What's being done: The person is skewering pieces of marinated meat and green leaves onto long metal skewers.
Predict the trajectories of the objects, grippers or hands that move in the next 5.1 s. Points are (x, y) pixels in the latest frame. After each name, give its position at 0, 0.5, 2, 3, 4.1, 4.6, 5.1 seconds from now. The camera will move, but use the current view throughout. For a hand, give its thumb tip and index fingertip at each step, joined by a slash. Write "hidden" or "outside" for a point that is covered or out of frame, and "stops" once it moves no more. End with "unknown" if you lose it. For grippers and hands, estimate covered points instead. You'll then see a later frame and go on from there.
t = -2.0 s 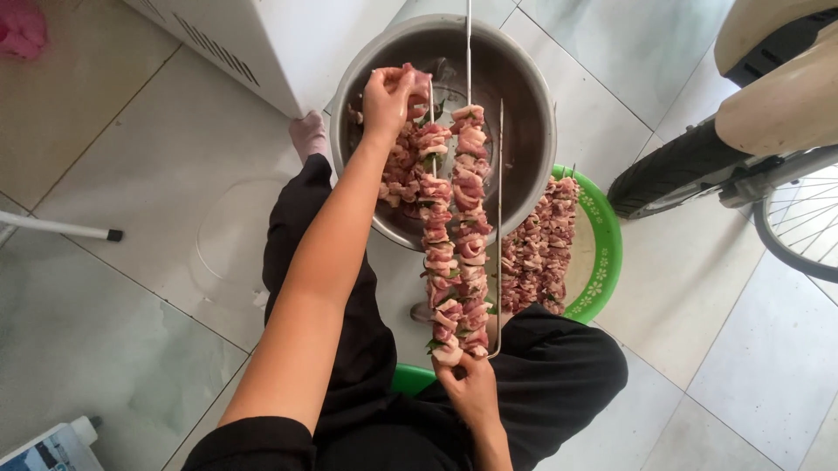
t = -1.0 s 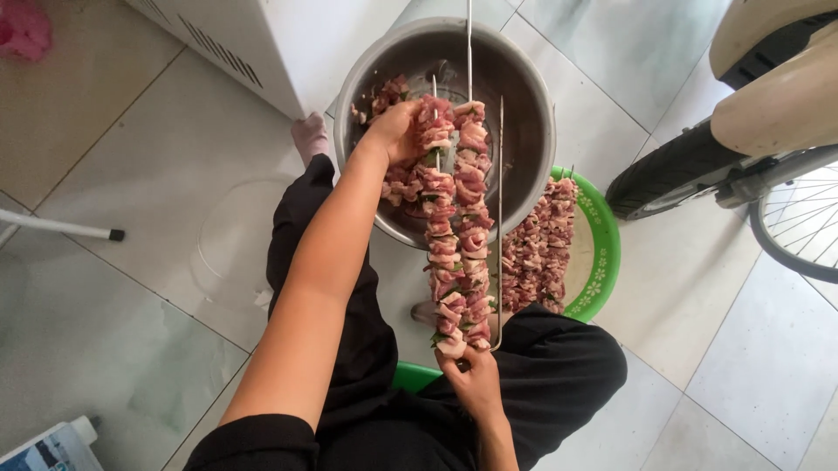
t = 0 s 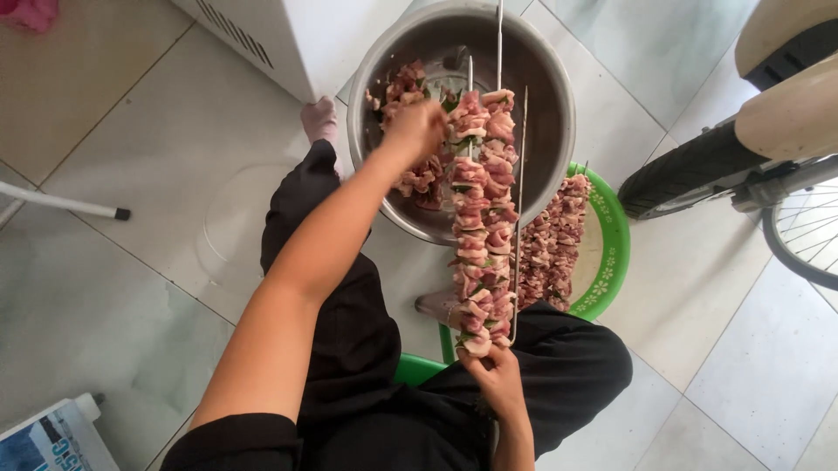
three-pronged metal skewer loaded with meat: (498, 213) (483, 218) (477, 218) (478, 222) (473, 225) (473, 216) (475, 215)
piece of raw meat: hidden (428, 90) (442, 73) hidden hidden hidden hidden
piece of raw meat: hidden hidden hidden (419, 89) (442, 84) (437, 99) (438, 99)
left hand: (438, 126)/(442, 128) (432, 94)/(430, 92) (437, 62)/(447, 50) (415, 83)/(416, 85) (435, 77)/(441, 90) (424, 88)/(427, 100) (433, 63)/(440, 56)
right hand: (461, 354)/(463, 351) (444, 354)/(446, 352) (441, 353)/(445, 347) (443, 355)/(446, 347) (441, 358)/(448, 355) (439, 347)/(443, 341) (441, 348)/(446, 340)

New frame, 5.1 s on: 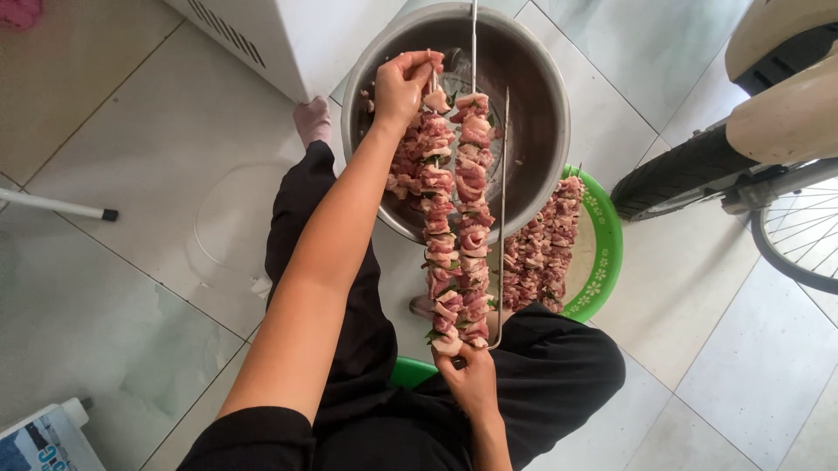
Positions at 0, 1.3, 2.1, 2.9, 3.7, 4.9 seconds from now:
left hand: (431, 63)/(438, 56) (418, 109)/(439, 136) (402, 89)/(396, 95) (421, 64)/(428, 62) (425, 96)/(433, 97) (421, 64)/(423, 52)

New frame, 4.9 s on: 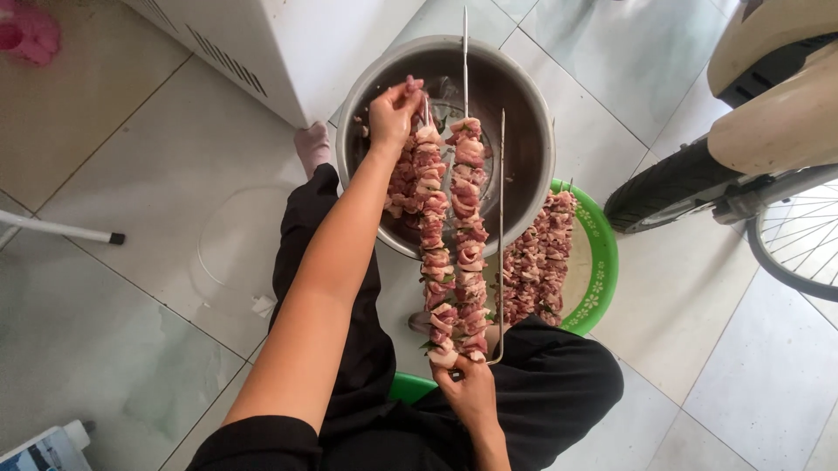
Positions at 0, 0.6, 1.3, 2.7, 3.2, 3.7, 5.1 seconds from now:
three-pronged metal skewer loaded with meat: (467, 235) (470, 231) (457, 224) (433, 216) (434, 215) (493, 201) (465, 257)
piece of raw meat: (414, 89) (428, 115) hidden hidden hidden hidden hidden
left hand: (418, 93)/(419, 82) (422, 125)/(437, 115) (396, 121)/(415, 139) (397, 231)/(385, 196) (403, 221)/(387, 190) (449, 229)/(443, 260) (407, 115)/(408, 110)
right hand: (435, 363)/(441, 354) (438, 360)/(442, 351) (439, 363)/(445, 355) (463, 331)/(460, 324) (440, 341)/(456, 317) (495, 358)/(481, 321) (459, 396)/(474, 375)

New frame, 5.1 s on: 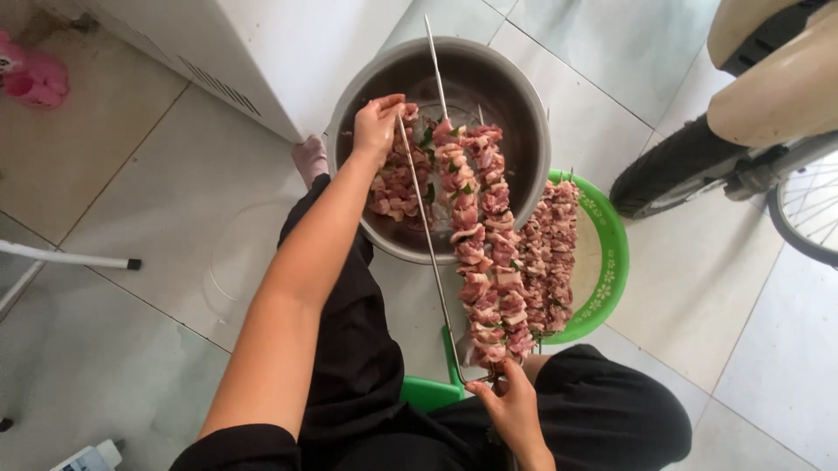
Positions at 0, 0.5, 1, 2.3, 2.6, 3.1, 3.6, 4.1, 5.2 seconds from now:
green leaf: hidden hidden hidden hidden hidden (418, 104) (413, 121) (410, 123) hidden
left hand: (402, 104)/(403, 98) (411, 106)/(410, 104) (400, 141)/(392, 128) (382, 162)/(388, 147) (375, 164)/(378, 164) (410, 106)/(415, 99) (408, 126)/(406, 109) (396, 112)/(399, 106) (414, 125)/(427, 123)

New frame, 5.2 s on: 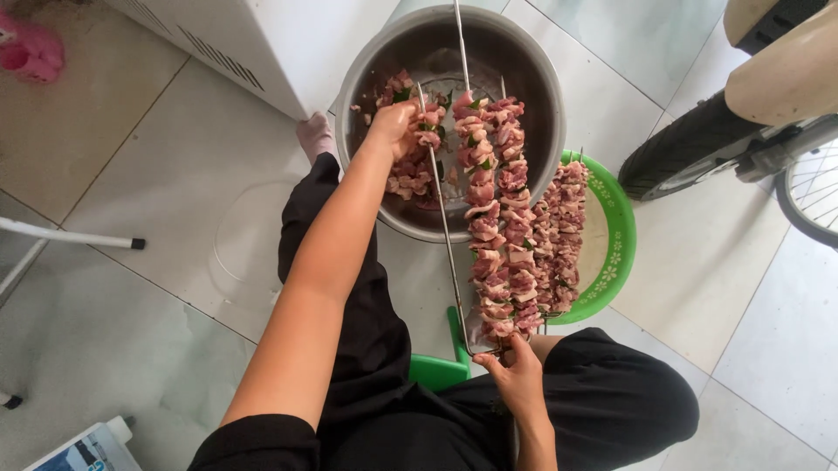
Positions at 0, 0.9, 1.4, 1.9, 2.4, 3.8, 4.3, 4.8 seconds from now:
three-pronged metal skewer loaded with meat: (483, 215) (488, 215) (485, 213) (484, 211) (483, 214) (482, 211) (482, 212) (537, 211)
piece of raw meat: hidden (411, 96) (432, 100) hidden hidden hidden hidden hidden
piece of raw meat: hidden hidden hidden hidden (416, 89) (420, 122) (422, 123) hidden
left hand: (418, 102)/(432, 100) (409, 90)/(413, 86) (429, 98)/(443, 93) (413, 108)/(419, 99) (414, 79)/(422, 70) (411, 153)/(393, 146) (394, 86)/(400, 77) (458, 159)/(462, 147)
right hand: (475, 354)/(492, 334) (479, 354)/(495, 330) (479, 354)/(494, 332) (477, 351)/(493, 331) (478, 355)/(493, 333) (478, 351)/(492, 332) (478, 353)/(491, 333) (532, 376)/(530, 362)

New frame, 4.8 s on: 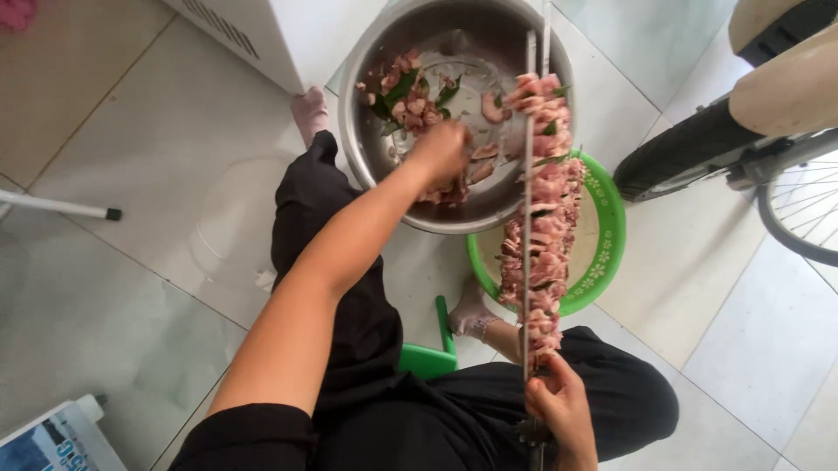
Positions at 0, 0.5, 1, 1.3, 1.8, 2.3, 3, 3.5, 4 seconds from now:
three-pronged metal skewer loaded with meat: (545, 212) (519, 212) (487, 211) (483, 214) (491, 210) (488, 213) (488, 207) (491, 213) (490, 214)
piece of raw meat: hidden hidden (419, 74) (428, 63) (446, 99) hidden hidden hidden hidden
green leaf: hidden (408, 84) (403, 77) (406, 67) (420, 88) (436, 67) hidden hidden hidden
left hand: (464, 154)/(470, 141) (405, 127)/(403, 118) (422, 76)/(427, 78) (424, 64)/(433, 58) (438, 85)/(444, 83) (426, 66)/(426, 57) (448, 155)/(450, 152) (427, 95)/(435, 74) (435, 70)/(440, 64)
right hand: (529, 378)/(528, 363) (495, 353)/(507, 340) (476, 355)/(486, 334) stops

